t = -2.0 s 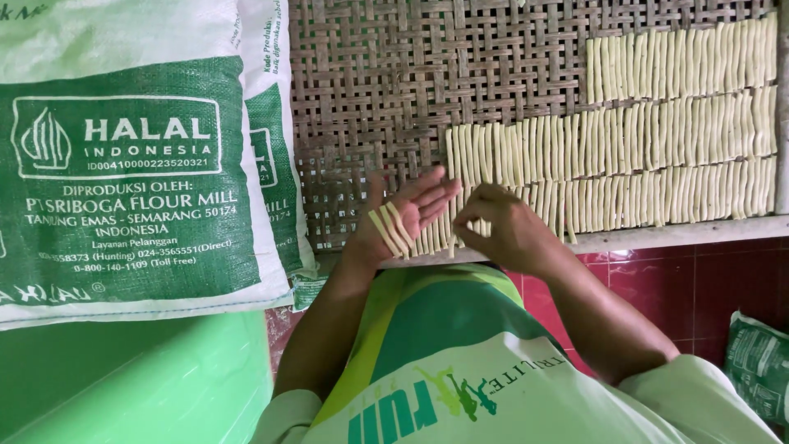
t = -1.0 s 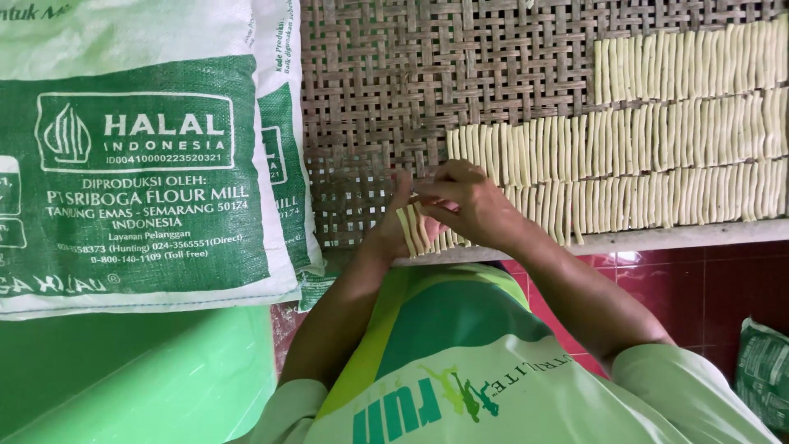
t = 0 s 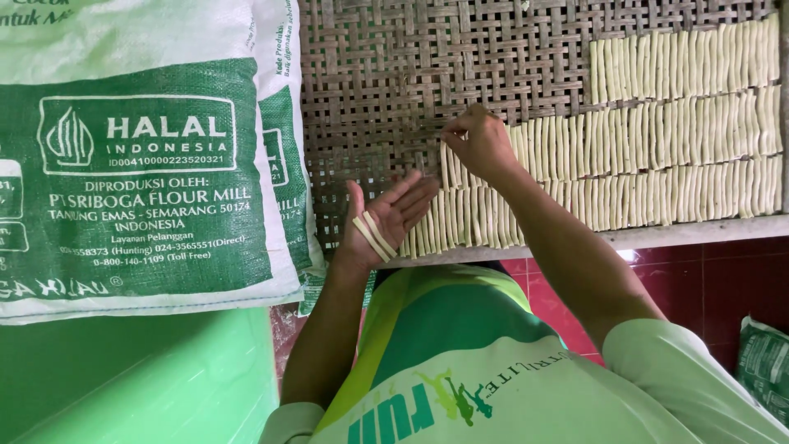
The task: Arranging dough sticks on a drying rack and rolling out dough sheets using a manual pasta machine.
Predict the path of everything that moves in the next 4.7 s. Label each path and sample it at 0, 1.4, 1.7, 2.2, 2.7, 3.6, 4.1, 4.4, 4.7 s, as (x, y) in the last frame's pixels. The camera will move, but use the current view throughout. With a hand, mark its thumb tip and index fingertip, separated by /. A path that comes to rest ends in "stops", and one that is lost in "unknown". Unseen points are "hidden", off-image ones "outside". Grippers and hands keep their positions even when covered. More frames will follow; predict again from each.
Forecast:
pale dough stick: (444, 166) (443, 150) (443, 150) (443, 150) (443, 150) (443, 150) hidden hidden hidden
pale dough stick: (380, 234) (441, 190) (442, 160) (438, 148) (438, 148) (438, 148) hidden hidden hidden
pale dough stick: (371, 239) (368, 229) (373, 236) (407, 225) (414, 198) (428, 151) hidden hidden hidden
left hand: (343, 183)/(419, 172) (336, 176)/(406, 159) (344, 184)/(416, 173) (396, 167)/(447, 166) (402, 173)/(468, 176) (365, 182)/(406, 176) (509, 181)/(536, 191) (703, 224)/(710, 239) outside
right hand: (446, 141)/(448, 133) (445, 160)/(450, 155) (443, 130)/(446, 125) (409, 210)/(401, 199) (435, 261)/(438, 251) (433, 130)/(430, 118) (576, 204)/(575, 196) (708, 281)/(709, 275) outside

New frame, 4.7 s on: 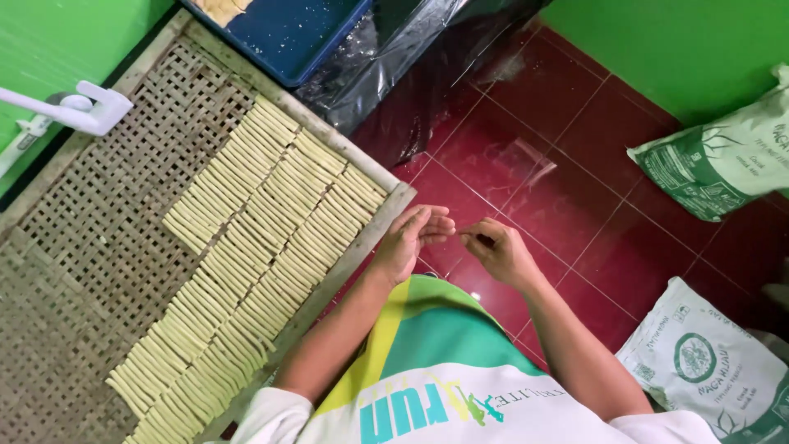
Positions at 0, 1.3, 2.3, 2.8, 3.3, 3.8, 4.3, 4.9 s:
left hand: (426, 207)/(445, 209) outside outside outside/(323, 7) (353, 21)/(340, 16) (354, 25)/(347, 23) (356, 27)/(350, 27) (358, 29)/(351, 31)
right hand: (463, 244)/(462, 238) outside outside outside outside outside outside (296, 9)/(311, 4)

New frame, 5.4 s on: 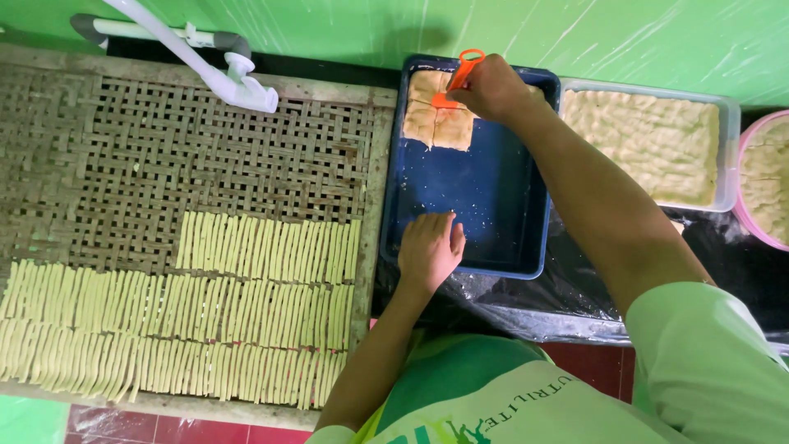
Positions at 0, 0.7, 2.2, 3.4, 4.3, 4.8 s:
orange plastic spatula: (457, 79) (462, 77) (529, 110) (539, 114) (658, 172) (658, 172)
cut slab of dough: (452, 128) (452, 128) (452, 128) (447, 114) (593, 243) (639, 301)
left hand: (455, 225)/(448, 215) (460, 219)/(454, 216) (471, 169)/(470, 130) (461, 125)/(439, 105) (635, 266)/(628, 239) (710, 310)/(704, 310)
right hand: (453, 95)/(458, 91) (468, 94)/(482, 94) (521, 115)/(517, 126) (531, 112)/(529, 122) (704, 231)/(657, 245) (730, 285)/(696, 312)

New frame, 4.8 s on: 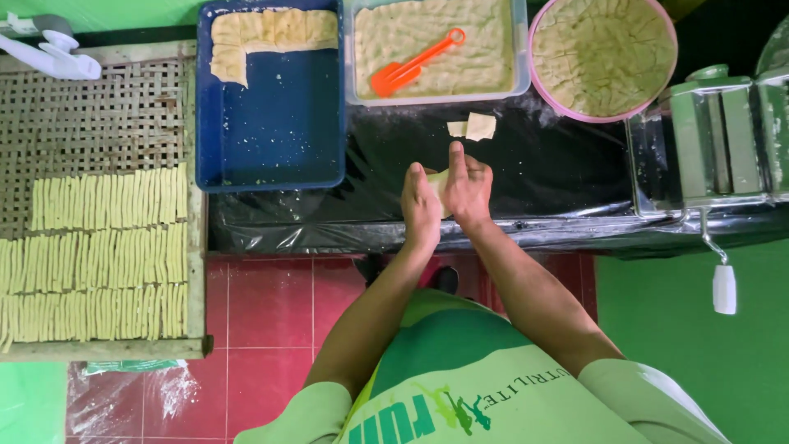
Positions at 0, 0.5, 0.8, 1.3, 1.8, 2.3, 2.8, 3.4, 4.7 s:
cut slab of dough: (439, 192) (454, 208) (445, 224) (438, 193) (442, 198) (438, 193) stops
left hand: (417, 165)/(437, 173) (433, 161)/(443, 190) (440, 160)/(449, 191) (403, 166)/(421, 173) (406, 157)/(439, 185) (431, 144)/(431, 167) (414, 146)/(435, 174) (407, 143)/(424, 173) (414, 154)/(426, 166)
right hand: (457, 145)/(448, 181) (469, 176)/(457, 188) (449, 177)/(449, 186) (461, 145)/(458, 181) (474, 163)/(455, 193) (471, 168)/(464, 173) (465, 157)/(458, 189) (470, 173)/(454, 200) (466, 166)/(454, 188)

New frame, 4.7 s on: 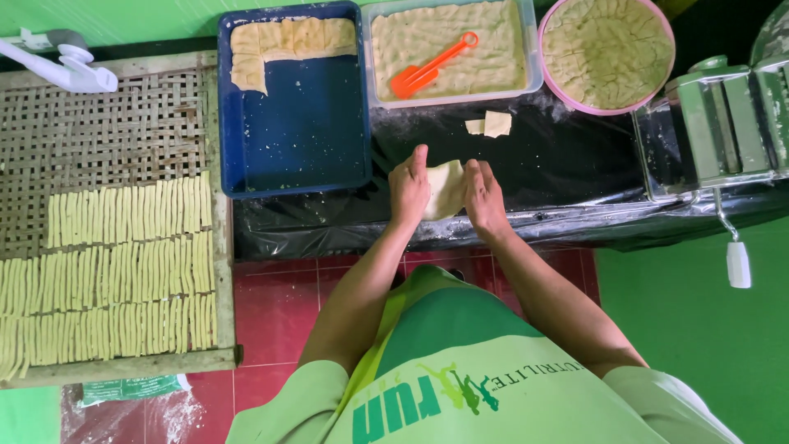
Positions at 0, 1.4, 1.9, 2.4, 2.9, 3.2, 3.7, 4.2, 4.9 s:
cut slab of dough: (444, 190) (446, 200) (452, 197) (452, 194) (449, 199) (444, 203) (435, 205) (447, 201) (449, 190)
left hand: (422, 150)/(431, 163) (429, 157)/(446, 192) (438, 190)/(432, 176) (432, 203)/(425, 165) (429, 208)/(449, 157) (411, 162)/(454, 159) (437, 196)/(450, 153) (461, 203)/(453, 164) (436, 162)/(436, 183)
right hand: (473, 159)/(461, 182) (475, 146)/(467, 182) (473, 163)/(467, 166) (477, 181)/(475, 176) (467, 196)/(458, 176) (453, 199)/(452, 180) (440, 201)/(440, 188) (468, 161)/(449, 197) (475, 165)/(449, 187)

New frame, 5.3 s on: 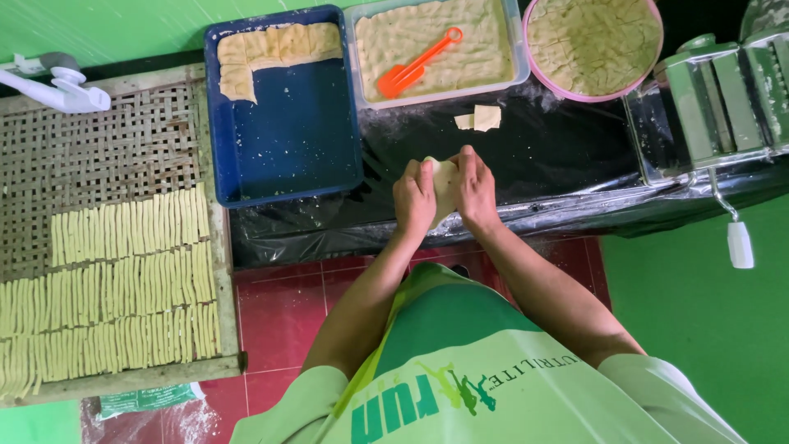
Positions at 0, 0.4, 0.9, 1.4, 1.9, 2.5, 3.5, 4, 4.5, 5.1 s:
cut slab of dough: (443, 190) (445, 198) (438, 190) (433, 169) (431, 170) (439, 182) (452, 208) (485, 201) (549, 191) (769, 138)
left hand: (428, 163)/(429, 181) (438, 161)/(437, 181) (407, 142)/(433, 163) (412, 165)/(431, 171) (411, 170)/(419, 172) (397, 143)/(411, 168) (452, 214)/(451, 183) (475, 205)/(467, 202) (549, 202)/(545, 190) (721, 159)/(774, 131)
right hand: (469, 149)/(447, 171) (462, 147)/(451, 185) (465, 163)/(447, 194) (463, 138)/(444, 173) (457, 150)/(444, 166) (474, 137)/(458, 153) (453, 147)/(461, 187) (508, 188)/(504, 178) (607, 174)/(612, 143) (724, 176)/(732, 180)

